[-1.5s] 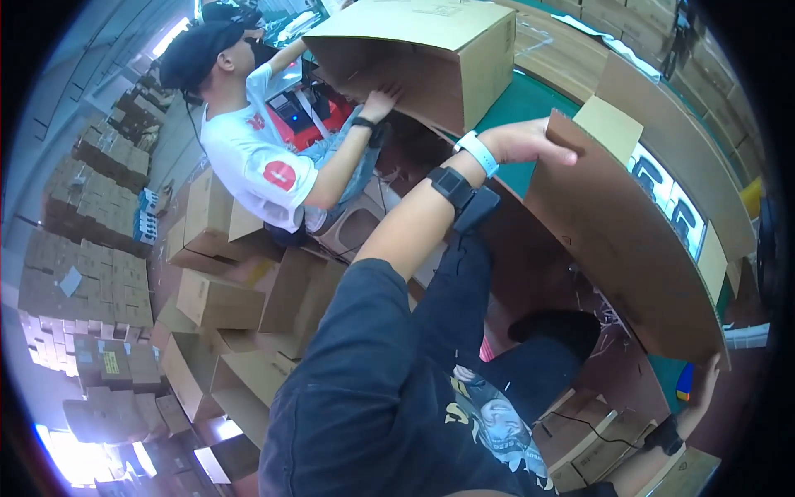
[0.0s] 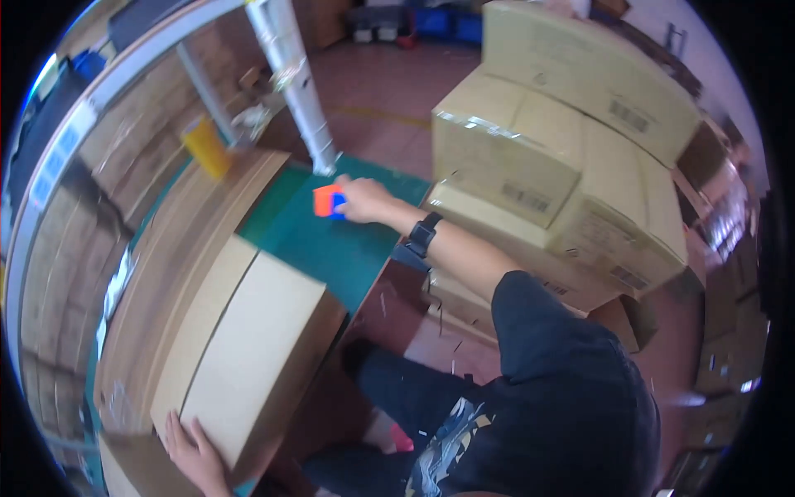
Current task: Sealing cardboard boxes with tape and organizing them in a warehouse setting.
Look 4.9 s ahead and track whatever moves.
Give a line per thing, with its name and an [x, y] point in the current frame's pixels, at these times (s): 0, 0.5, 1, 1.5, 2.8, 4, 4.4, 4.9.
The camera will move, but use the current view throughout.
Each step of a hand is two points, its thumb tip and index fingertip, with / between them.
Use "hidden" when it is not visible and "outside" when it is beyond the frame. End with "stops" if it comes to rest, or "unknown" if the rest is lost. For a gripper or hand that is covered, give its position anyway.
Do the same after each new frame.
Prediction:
brown cardboard carton: [248, 360] [244, 352] [229, 369] [245, 369] stops
orange and blue tape dispenser: [333, 201] [157, 319] [173, 389] [166, 380] [164, 364] [161, 385] [159, 374] [165, 372]
left hand: [191, 424]/[173, 415] [201, 406]/[179, 395] [198, 423]/[178, 416] [213, 415]/[187, 406] [166, 358]/[182, 362] [173, 347]/[196, 364] [176, 348]/[188, 367] [178, 356]/[190, 372]
right hand: [342, 209]/[342, 183] [144, 270]/[165, 278] [157, 337]/[168, 331] [167, 326]/[178, 324] [158, 326]/[166, 333] [170, 307]/[175, 323] [168, 313]/[171, 328] [167, 321]/[170, 339]

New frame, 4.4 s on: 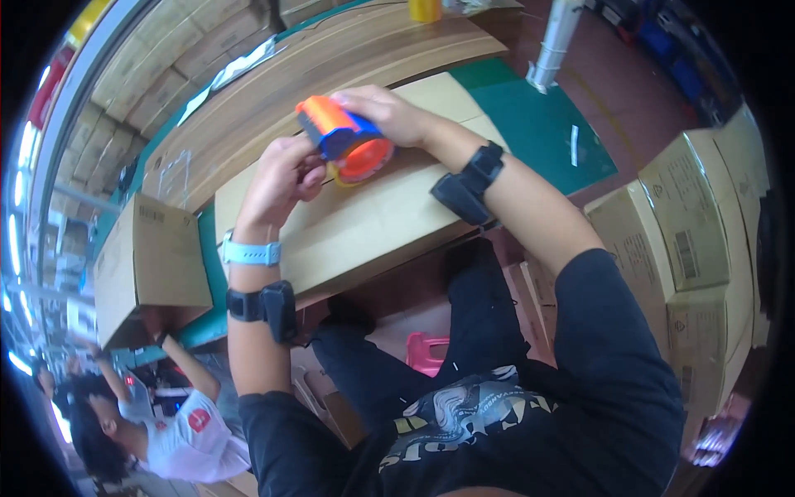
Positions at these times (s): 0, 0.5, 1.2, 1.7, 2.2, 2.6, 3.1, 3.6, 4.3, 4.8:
brown cardboard carton: [360, 205] [360, 205] [360, 205] [360, 205] [360, 205] [367, 194] [363, 201] [377, 203] [438, 181] [399, 184]
orange and blue tape dispenser: [345, 139] [346, 146] [327, 148] [353, 129] [312, 173] [310, 165] [291, 177] [270, 190] [529, 115] [517, 107]
left hand: [320, 137]/[320, 163] [314, 145]/[317, 170] [294, 156]/[311, 177] [203, 213]/[209, 237] [241, 247]/[244, 265] [283, 238]/[289, 248] [241, 251]/[252, 241] [258, 232]/[228, 199] [476, 148]/[460, 102] [486, 150]/[474, 133]
right hand: [338, 96]/[320, 116] [332, 102]/[313, 124] [313, 120]/[322, 133] [321, 112]/[334, 113] [279, 171]/[313, 149] [294, 172]/[296, 140] [289, 199]/[268, 164] [265, 195]/[253, 183] [540, 114]/[515, 102] [538, 112]/[522, 96]

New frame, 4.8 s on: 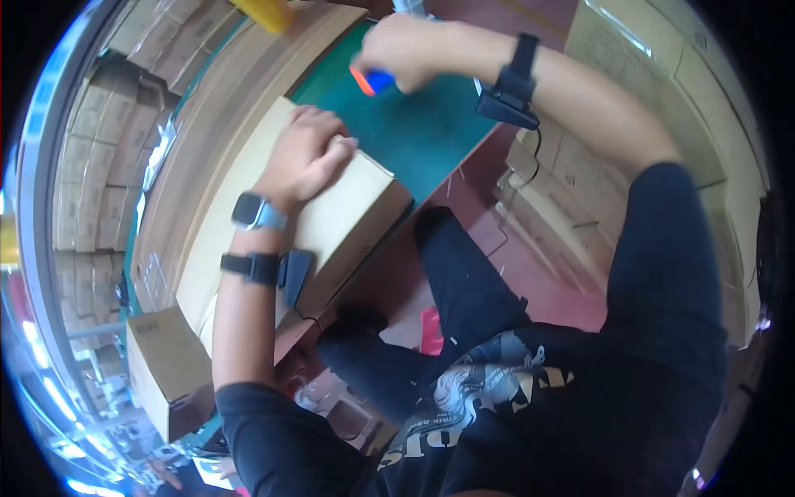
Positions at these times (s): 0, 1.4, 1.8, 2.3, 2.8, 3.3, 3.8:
brown cardboard carton: [298, 224] [279, 238] [279, 239] [280, 238] [282, 261] [350, 247] [354, 247]
orange and blue tape dispenser: [375, 77] [472, 211] [459, 270] [260, 87] [401, 331] [335, 40] [328, 78]
left hand: [355, 150]/[343, 134] [376, 190]/[357, 130] [387, 207]/[410, 171] [325, 319]/[327, 311] [217, 253]/[230, 279] [350, 194]/[287, 163] [350, 195]/[294, 159]
right hand: [401, 69]/[376, 62] [475, 212]/[460, 177] [473, 260]/[449, 253] [281, 68]/[262, 74] [430, 342]/[368, 313] [348, 29]/[318, 21] [348, 55]/[334, 59]

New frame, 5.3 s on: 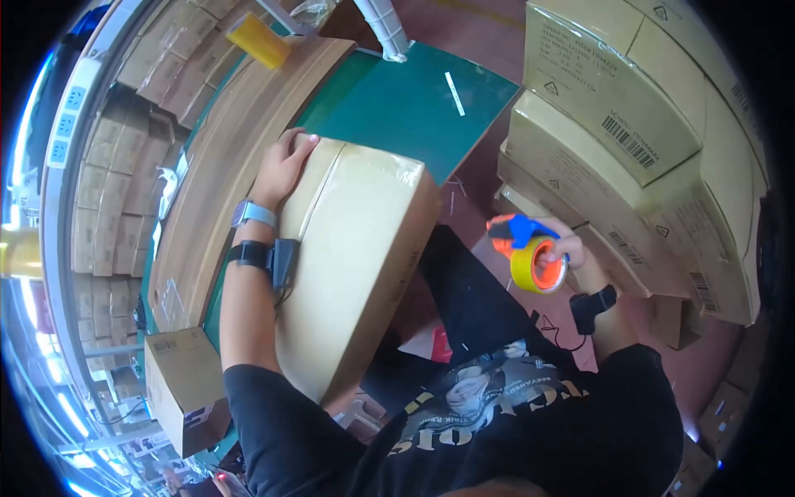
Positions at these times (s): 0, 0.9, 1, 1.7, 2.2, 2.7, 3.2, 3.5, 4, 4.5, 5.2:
brown cardboard carton: [350, 267] [321, 265] [323, 267] [409, 132] [657, 51] [665, 22] [670, 14] [713, 99] [687, 100] hidden hidden
orange and blue tape dispenser: [528, 251] [397, 197] [394, 189] hidden hidden hidden hidden [743, 287] [714, 310] [340, 141] [351, 119]
left hand: [305, 135]/[304, 128] [250, 323]/[231, 302] [261, 364]/[248, 347] [252, 346]/[244, 294] outside outside [594, 56]/[508, 7] [647, 100]/[574, 22] [559, 228]/[548, 182] [258, 358]/[253, 358] [259, 350]/[259, 354]
right hand: [546, 264]/[510, 238] [417, 211]/[389, 161] [416, 202]/[386, 156] unknown

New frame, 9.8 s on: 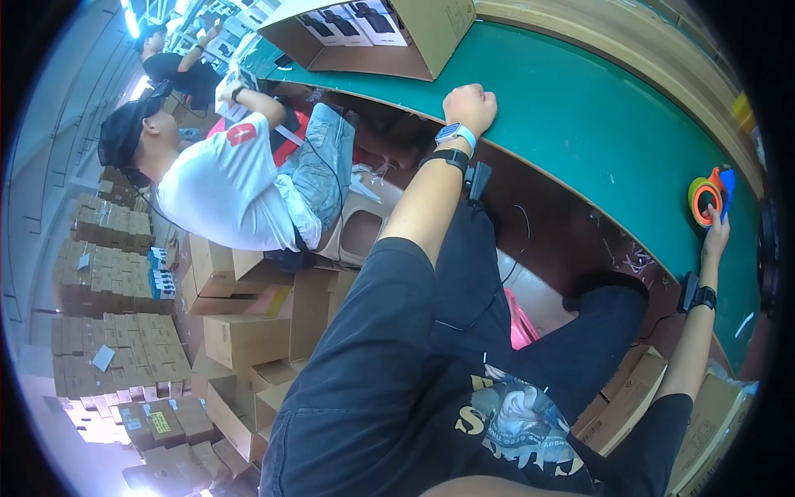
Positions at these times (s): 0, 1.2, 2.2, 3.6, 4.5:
white printed product box: [235, 94] [235, 94] [235, 94] [275, 89] [355, 61]

